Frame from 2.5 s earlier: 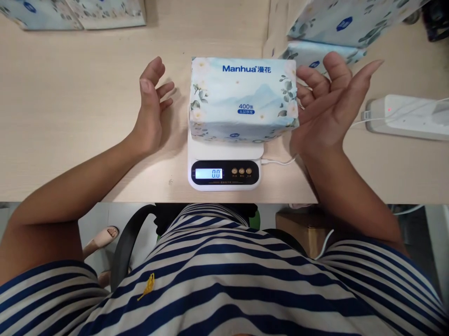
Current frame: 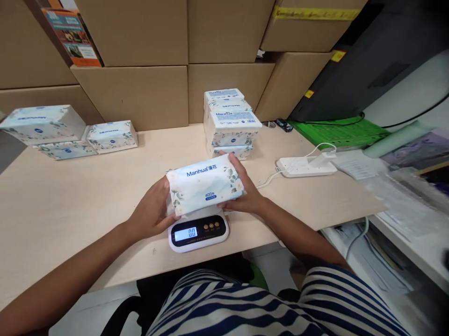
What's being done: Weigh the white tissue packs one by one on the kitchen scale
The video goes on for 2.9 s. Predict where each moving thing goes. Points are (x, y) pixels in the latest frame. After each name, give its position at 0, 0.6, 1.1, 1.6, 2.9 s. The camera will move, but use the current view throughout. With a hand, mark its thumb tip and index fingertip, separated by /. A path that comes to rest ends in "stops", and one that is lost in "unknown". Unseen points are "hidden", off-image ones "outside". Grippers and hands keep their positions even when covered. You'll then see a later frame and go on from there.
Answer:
white floral tissue pack: (205, 185) (244, 157) (163, 104) (183, 126) (186, 123)
white floral tissue pack: (112, 136) (112, 136) (112, 136) (112, 136) (126, 144)
left hand: (180, 218)/(173, 179) (209, 159)/(217, 139) (167, 123)/(128, 94) (183, 134)/(169, 116) (140, 155)/(120, 131)
right hand: (216, 213)/(226, 152) (249, 173)/(258, 137) (171, 118)/(170, 81) (180, 129)/(180, 116) (244, 171)/(237, 171)

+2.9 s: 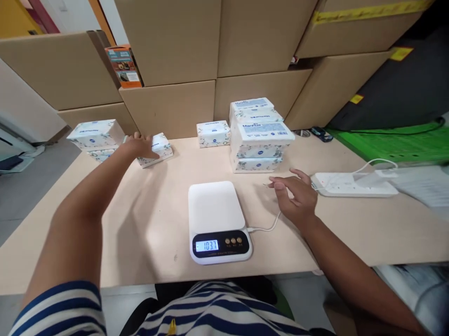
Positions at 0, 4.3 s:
white floral tissue pack: (156, 149) (204, 173)
left hand: (168, 161)/(152, 138) (175, 199)/(180, 178)
right hand: (274, 185)/(266, 185) (216, 185)/(191, 157)

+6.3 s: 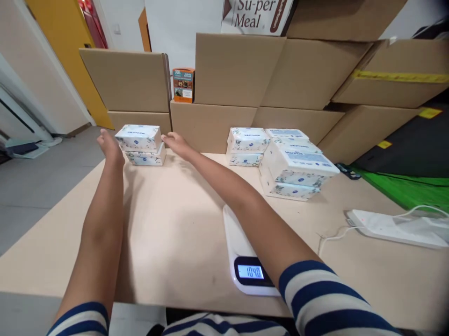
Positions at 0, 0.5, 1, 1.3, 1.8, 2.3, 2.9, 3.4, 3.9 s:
white floral tissue pack: (139, 138) (137, 105) (288, 174) (269, 214) (273, 213) stops
left hand: (90, 121)/(113, 127) (110, 100)/(108, 99) (241, 224)/(230, 157) (256, 238)/(233, 185) (239, 231)/(225, 185) (224, 220)/(217, 184) (226, 221)/(218, 184) (227, 220)/(217, 185) (226, 218)/(213, 183)
right hand: (154, 131)/(159, 133) (157, 122)/(150, 107) unknown

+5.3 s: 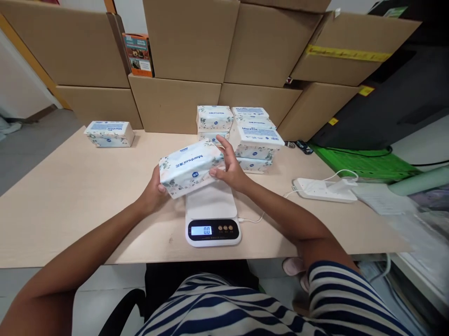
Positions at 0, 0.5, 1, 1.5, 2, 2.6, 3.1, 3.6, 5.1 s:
white floral tissue pack: (192, 167) (175, 162) (206, 146) (216, 146) stops
white floral tissue pack: (109, 133) (109, 133) (109, 133) (109, 133) (109, 133) (109, 133) (109, 133) (112, 136) (188, 179)
left hand: (162, 188)/(170, 156) (175, 170)/(159, 153) (197, 155)/(190, 145) (200, 154)/(197, 154) (199, 153)/(196, 154) (200, 154)/(196, 159) (183, 138)/(187, 146) (128, 117)/(125, 121) (192, 196)/(203, 144)
right hand: (208, 174)/(212, 134) (242, 178)/(243, 164) (268, 171)/(279, 158) (272, 172)/(279, 158) (272, 172)/(278, 159) (269, 171)/(274, 160) (269, 175)/(275, 162) (271, 174)/(276, 163) (290, 172)/(283, 164)

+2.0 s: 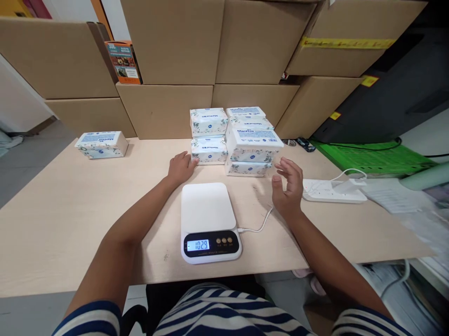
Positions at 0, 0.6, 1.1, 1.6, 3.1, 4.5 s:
white floral tissue pack: (102, 145) (102, 145) (102, 145) (105, 147) (183, 191) (219, 190)
left hand: (195, 159)/(192, 160) (196, 161)/(193, 165) (177, 145)/(182, 153) (120, 127)/(118, 131) (186, 211)/(195, 153) (163, 182)/(170, 168)
right hand: (272, 177)/(277, 163) (269, 177)/(273, 163) (268, 180)/(274, 165) (270, 179)/(275, 167) (291, 178)/(283, 169) (290, 186)/(278, 174)

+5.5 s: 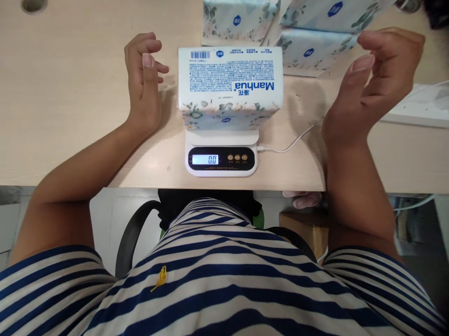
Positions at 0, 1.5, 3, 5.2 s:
white floral tissue pack: (230, 87) outside outside outside
left hand: (174, 86)/(187, 40) outside outside (187, 61)/(194, 28)
right hand: (363, 71)/(356, 43) (331, 55)/(325, 41) (351, 50)/(341, 31) (374, 61)/outside

